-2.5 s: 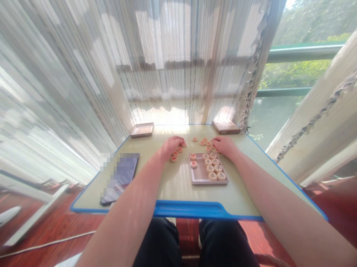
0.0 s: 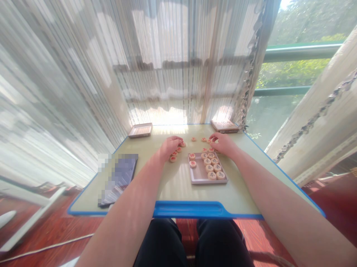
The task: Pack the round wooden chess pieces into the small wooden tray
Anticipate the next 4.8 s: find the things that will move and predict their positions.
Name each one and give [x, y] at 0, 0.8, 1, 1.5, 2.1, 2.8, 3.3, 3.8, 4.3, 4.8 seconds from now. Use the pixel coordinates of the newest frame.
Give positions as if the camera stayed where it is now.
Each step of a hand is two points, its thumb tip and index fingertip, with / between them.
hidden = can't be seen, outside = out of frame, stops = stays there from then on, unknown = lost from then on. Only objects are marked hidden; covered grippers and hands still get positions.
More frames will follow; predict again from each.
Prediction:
round wooden chess piece: [209, 141] [197, 144] [197, 143] [195, 144] [195, 146] [192, 162] stops
left hand: [182, 142]/[183, 141] [198, 149]/[197, 150] [198, 150]/[197, 152] [196, 144]/[195, 148] [196, 146]/[193, 151] [188, 141]/[189, 148] [187, 141]/[189, 147] [188, 141]/[188, 147] [177, 141]/[178, 142] [183, 144]/[182, 139]
right hand: [212, 144]/[209, 140] [198, 143]/[199, 142] [196, 143]/[198, 142] [197, 148]/[194, 141] [195, 149]/[197, 143] [193, 167]/[193, 161] [193, 166]/[193, 160] [194, 164]/[195, 163] [216, 141]/[214, 140] [219, 146]/[216, 142]

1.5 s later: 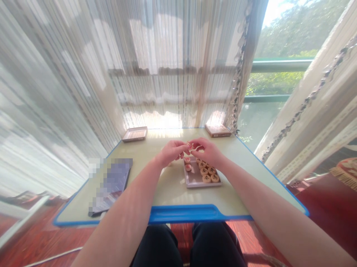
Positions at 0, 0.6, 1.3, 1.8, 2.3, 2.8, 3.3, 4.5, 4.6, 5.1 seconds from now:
round wooden chess piece: [190, 148] [190, 150] [187, 165] stops
left hand: [191, 148]/[190, 151] [191, 149]/[188, 155] [183, 145]/[184, 151] [183, 144]/[184, 151] [183, 145]/[183, 151] [173, 145]/[174, 146] [179, 147]/[177, 143] [172, 149]/[171, 149] [172, 148]/[171, 145] [173, 146]/[172, 146]
right hand: [192, 151]/[189, 144] [190, 153]/[192, 146] [188, 170]/[189, 165] [188, 170]/[188, 163] [189, 168]/[190, 167] [210, 144]/[208, 143] [213, 149]/[210, 145] [215, 145]/[210, 144] stops

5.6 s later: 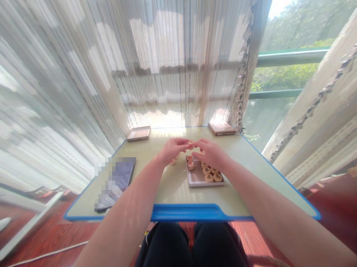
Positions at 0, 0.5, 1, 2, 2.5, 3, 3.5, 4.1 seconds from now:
round wooden chess piece: [189, 143] [193, 147] [198, 153] [193, 172] stops
left hand: [192, 146]/[192, 143] [193, 146]/[194, 145] [182, 144]/[184, 143] [175, 156]/[177, 154] [175, 154]/[178, 154] [175, 154]/[177, 154] [171, 153]/[174, 152] [170, 153]/[174, 152]
right hand: [194, 153]/[190, 147] [195, 151]/[192, 147] [198, 157]/[198, 154] [193, 175]/[193, 171] [191, 173]/[190, 171] [192, 174]/[193, 173] [194, 174]/[190, 176] [194, 173]/[190, 173]

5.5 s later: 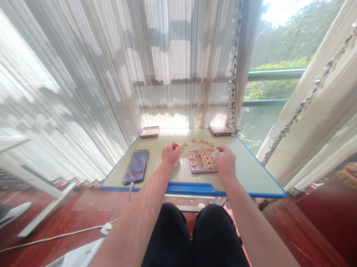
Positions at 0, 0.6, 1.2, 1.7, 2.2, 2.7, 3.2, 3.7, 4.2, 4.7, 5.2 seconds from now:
round wooden chess piece: hidden [177, 155] [177, 155] [177, 155] [177, 155] [177, 153] [184, 145] [189, 147] [192, 149] [192, 161] [191, 160]
left hand: [176, 148]/[178, 147] [171, 150]/[175, 145] [174, 153]/[177, 147] [174, 153]/[176, 148] [171, 152]/[174, 147] [178, 152]/[176, 149] [185, 146]/[182, 142] [191, 150]/[189, 144] [191, 151]/[190, 145] [178, 148]/[180, 149] [179, 149]/[181, 150]
right hand: [219, 153]/[216, 148] [216, 140]/[211, 135] [217, 144]/[209, 145] [216, 144]/[209, 141] [217, 145]/[210, 143] [219, 145]/[212, 142] [202, 144]/[198, 141] [192, 150]/[190, 149] [192, 151]/[192, 148] [193, 163]/[195, 162] [193, 162]/[195, 162]

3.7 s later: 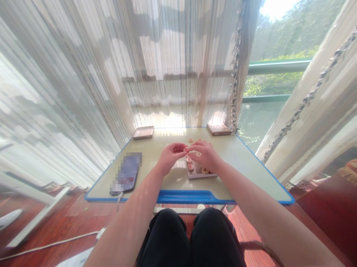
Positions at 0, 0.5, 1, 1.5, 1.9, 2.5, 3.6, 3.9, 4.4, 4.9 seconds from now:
round wooden chess piece: [186, 150] [189, 152] [189, 164] stops
left hand: [188, 153]/[185, 146] [188, 155]/[187, 147] [174, 151]/[176, 152] [176, 152]/[177, 153] [168, 149]/[170, 145] [177, 152]/[176, 153] [171, 155]/[176, 152] [171, 155]/[176, 152] [172, 154]/[177, 152] [171, 155]/[175, 148]
right hand: [189, 153]/[186, 152] [189, 155]/[189, 151] [191, 167]/[193, 165] [190, 166]/[193, 165] [216, 138]/[212, 136] [212, 148]/[207, 146] [218, 147]/[210, 144] [213, 147]/[207, 145] stops

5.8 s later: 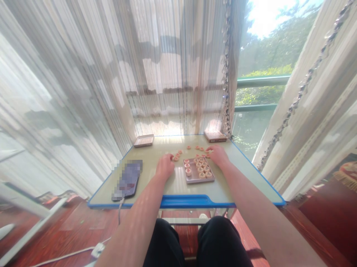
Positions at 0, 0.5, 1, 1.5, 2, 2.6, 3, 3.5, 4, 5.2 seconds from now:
round wooden chess piece: hidden hidden [209, 152] [209, 151] [211, 153] [209, 153] [189, 175] [189, 176] [191, 178] [190, 175]
right hand: [211, 154]/[206, 151] [212, 154]/[208, 148] [213, 153]/[208, 150] [211, 154]/[208, 150] [211, 153]/[211, 154] [207, 153]/[207, 149] [188, 177]/[187, 174] [186, 176]/[190, 177] [191, 177]/[191, 177] [223, 169]/[223, 160]

